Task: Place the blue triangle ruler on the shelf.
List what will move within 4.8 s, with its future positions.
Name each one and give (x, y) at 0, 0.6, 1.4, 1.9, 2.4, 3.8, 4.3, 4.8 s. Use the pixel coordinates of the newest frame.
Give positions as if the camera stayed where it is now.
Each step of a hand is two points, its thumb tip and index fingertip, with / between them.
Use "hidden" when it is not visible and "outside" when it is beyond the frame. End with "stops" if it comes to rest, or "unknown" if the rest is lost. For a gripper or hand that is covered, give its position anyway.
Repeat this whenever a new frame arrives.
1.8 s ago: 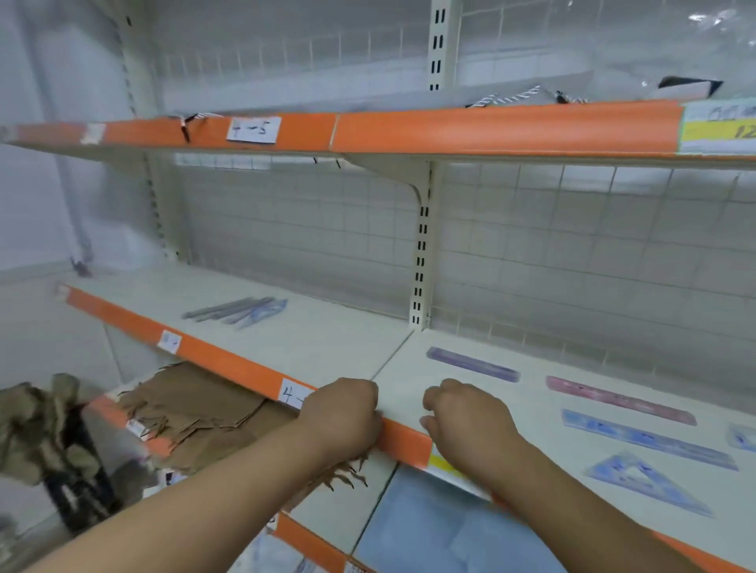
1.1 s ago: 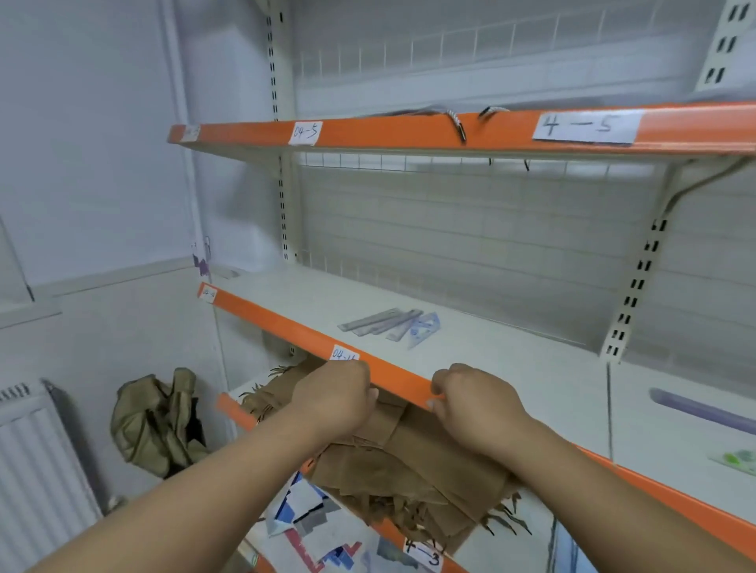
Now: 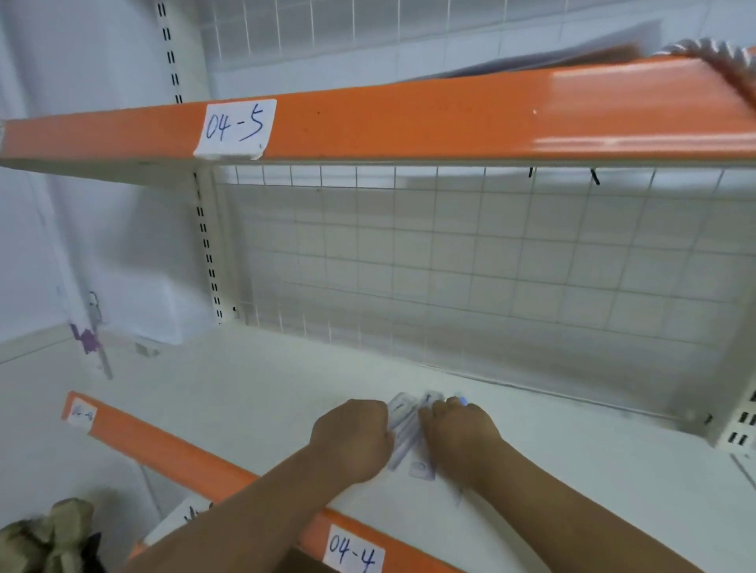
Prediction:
blue triangle ruler: (458, 402) (444, 398) (425, 392) (429, 398) (467, 433) hidden hidden outside
left hand: (390, 418)/(383, 421) (387, 403)/(384, 410) (393, 393)/(393, 395) (390, 385)/(397, 403) (415, 407)/(407, 436) outside outside outside
right hand: (427, 432)/(426, 401) (466, 441)/(453, 409) (471, 382)/(448, 379) (426, 413)/(437, 378) (471, 445)/(476, 407) unknown

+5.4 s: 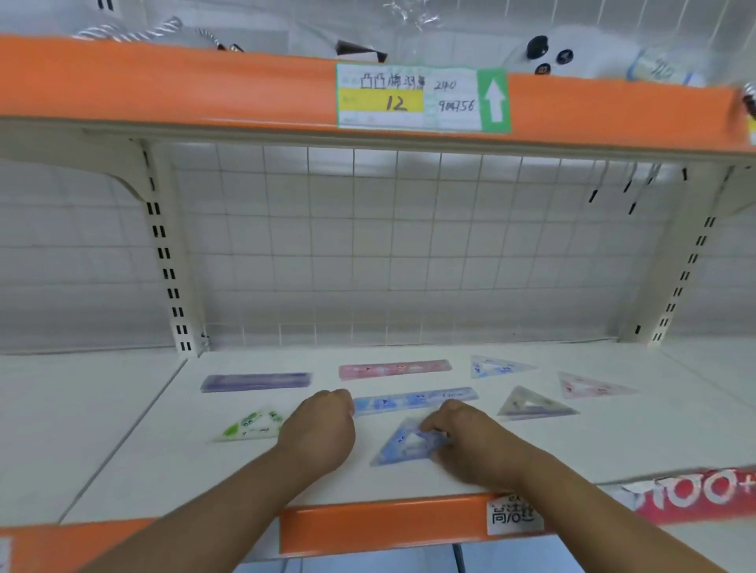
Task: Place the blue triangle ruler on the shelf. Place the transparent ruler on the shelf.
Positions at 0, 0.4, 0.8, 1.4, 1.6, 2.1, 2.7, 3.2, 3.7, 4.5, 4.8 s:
blue triangle ruler: (410, 443) (401, 445) (426, 442) stops
left hand: (334, 409)/(348, 412) (325, 415)/(336, 414) (244, 439)/(247, 439) outside outside outside outside outside outside outside outside
right hand: (437, 438)/(419, 432) (406, 428)/(401, 415) (312, 434)/(316, 434) outside outside outside outside outside outside outside outside

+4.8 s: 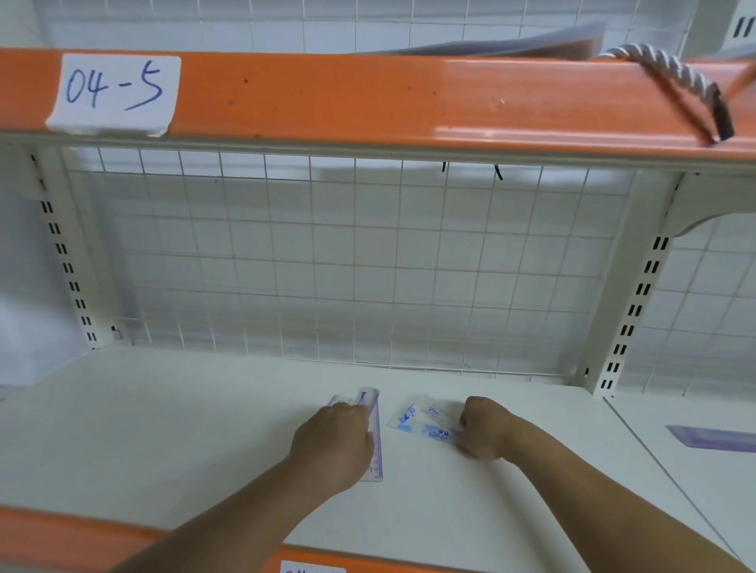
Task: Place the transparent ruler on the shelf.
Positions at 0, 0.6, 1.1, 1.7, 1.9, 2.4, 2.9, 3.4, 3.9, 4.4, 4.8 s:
blue triangle ruler: (425, 421) (412, 429) (418, 438) (547, 493) (616, 524) outside outside outside outside outside outside
left hand: (371, 418)/(368, 418) (389, 436)/(373, 423) (402, 449)/(375, 455) (478, 498)/(465, 471) (544, 507)/(531, 488) outside outside outside outside outside outside
right hand: (466, 435)/(472, 438) (452, 430)/(445, 430) (439, 446)/(443, 431) (583, 509)/(564, 464) (670, 559)/(643, 507) outside outside outside outside outside outside

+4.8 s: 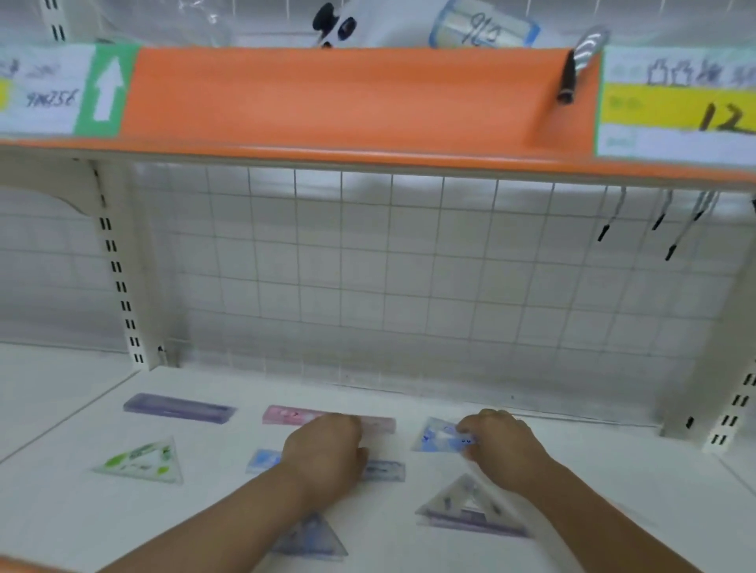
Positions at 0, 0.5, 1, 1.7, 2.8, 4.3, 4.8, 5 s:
blue triangle ruler: (442, 437) (440, 437) (466, 438) stops
left hand: (365, 441)/(357, 432) (367, 445)/(360, 436) (324, 450)/(314, 441) outside outside outside outside outside
right hand: (460, 439)/(452, 423) (458, 434)/(455, 433) (353, 426)/(353, 419) outside/(8, 474) outside outside outside outside

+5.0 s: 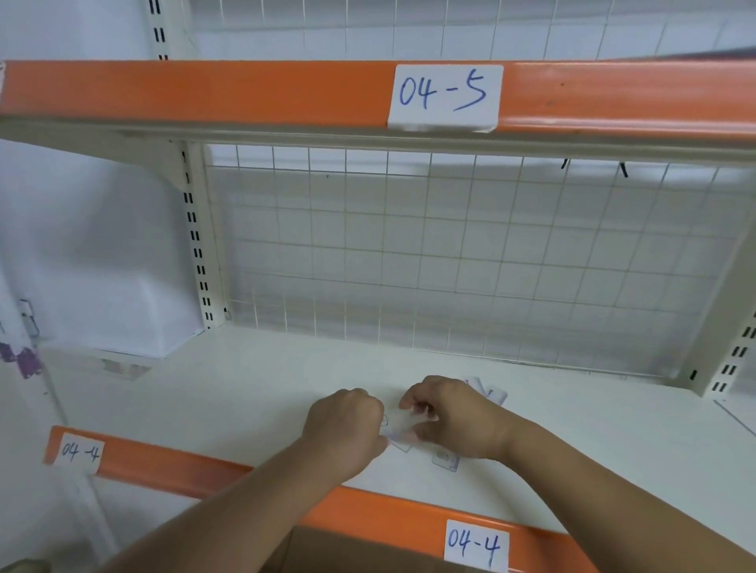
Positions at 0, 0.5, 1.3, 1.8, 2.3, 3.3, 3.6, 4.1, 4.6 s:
transparent straight ruler: (402, 424) (496, 447) outside outside outside outside outside outside outside
left hand: (384, 426)/(374, 412) (493, 448)/(480, 417) outside outside outside outside outside outside outside/(722, 511)
right hand: (406, 422)/(397, 404) (530, 450)/(503, 423) outside outside outside outside outside outside outside/(735, 467)

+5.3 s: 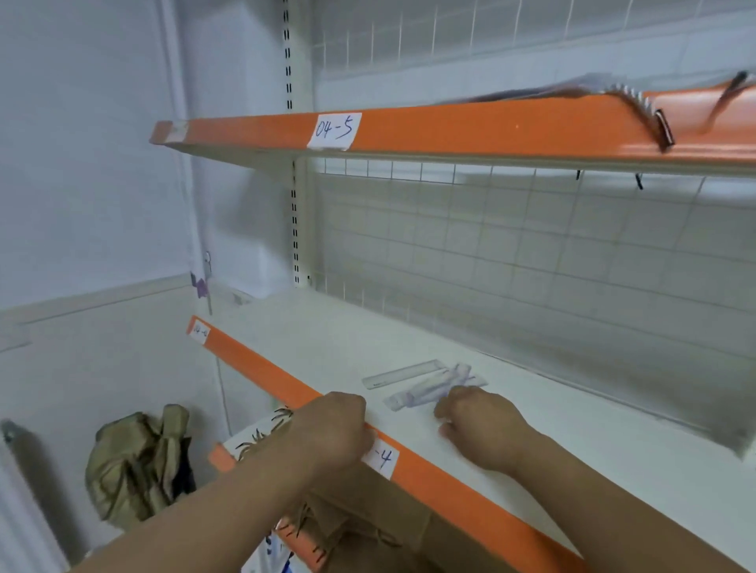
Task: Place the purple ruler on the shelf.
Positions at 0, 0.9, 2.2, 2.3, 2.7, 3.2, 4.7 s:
transparent purple-tinted straight ruler: (439, 392) (439, 398) (447, 389) (453, 391) (528, 451) (748, 572) outside
left hand: (370, 420)/(357, 418) (388, 374)/(376, 374) (418, 396)/(413, 374) (421, 400)/(414, 374) (459, 437)/(452, 430) (650, 530)/(626, 521) outside
right hand: (442, 418)/(441, 414) (451, 397)/(440, 384) (460, 395)/(446, 371) (473, 394)/(455, 369) (563, 464)/(543, 425) outside outside

